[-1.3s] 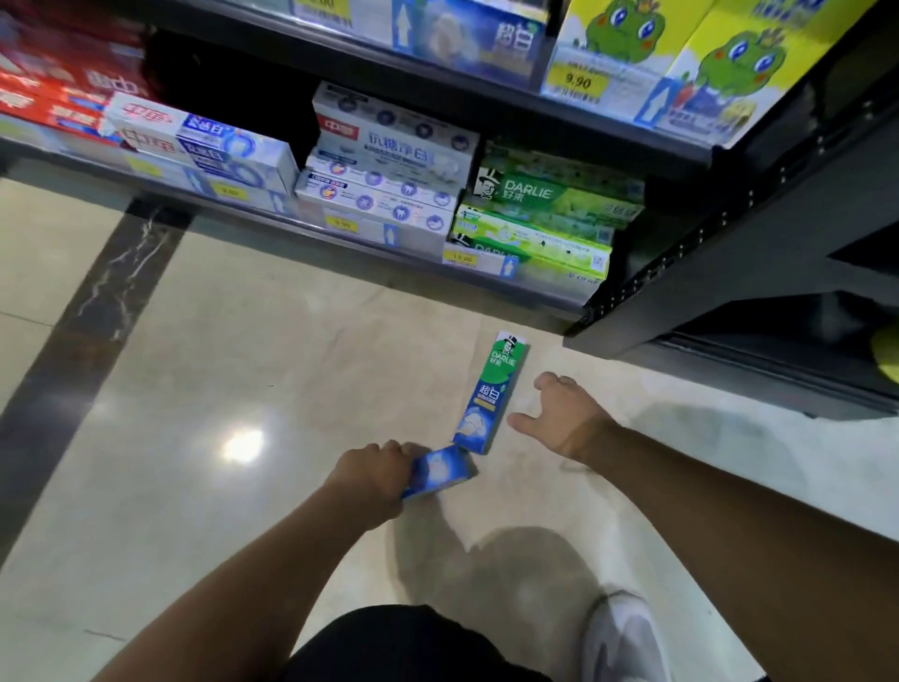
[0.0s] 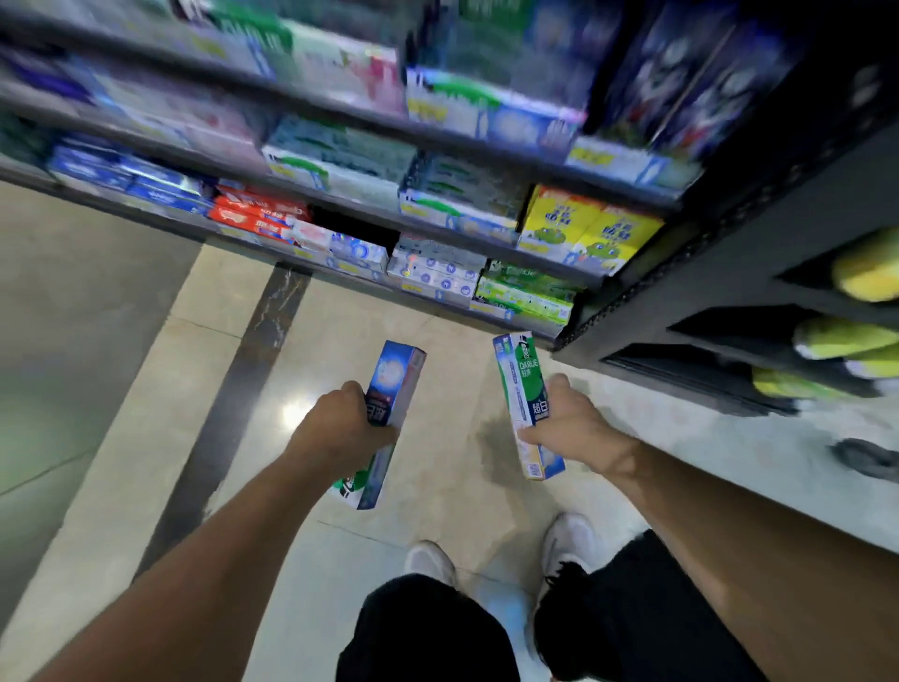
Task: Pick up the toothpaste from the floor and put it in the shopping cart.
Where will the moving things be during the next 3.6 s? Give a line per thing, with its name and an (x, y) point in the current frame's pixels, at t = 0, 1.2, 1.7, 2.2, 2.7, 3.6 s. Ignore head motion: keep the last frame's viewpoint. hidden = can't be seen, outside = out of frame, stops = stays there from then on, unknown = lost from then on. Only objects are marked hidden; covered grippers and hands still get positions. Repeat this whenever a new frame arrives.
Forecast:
blue and green Darlie toothpaste box: (382, 422) hidden hidden hidden hidden outside
green and blue Darlie toothpaste box: (528, 405) hidden hidden hidden hidden outside

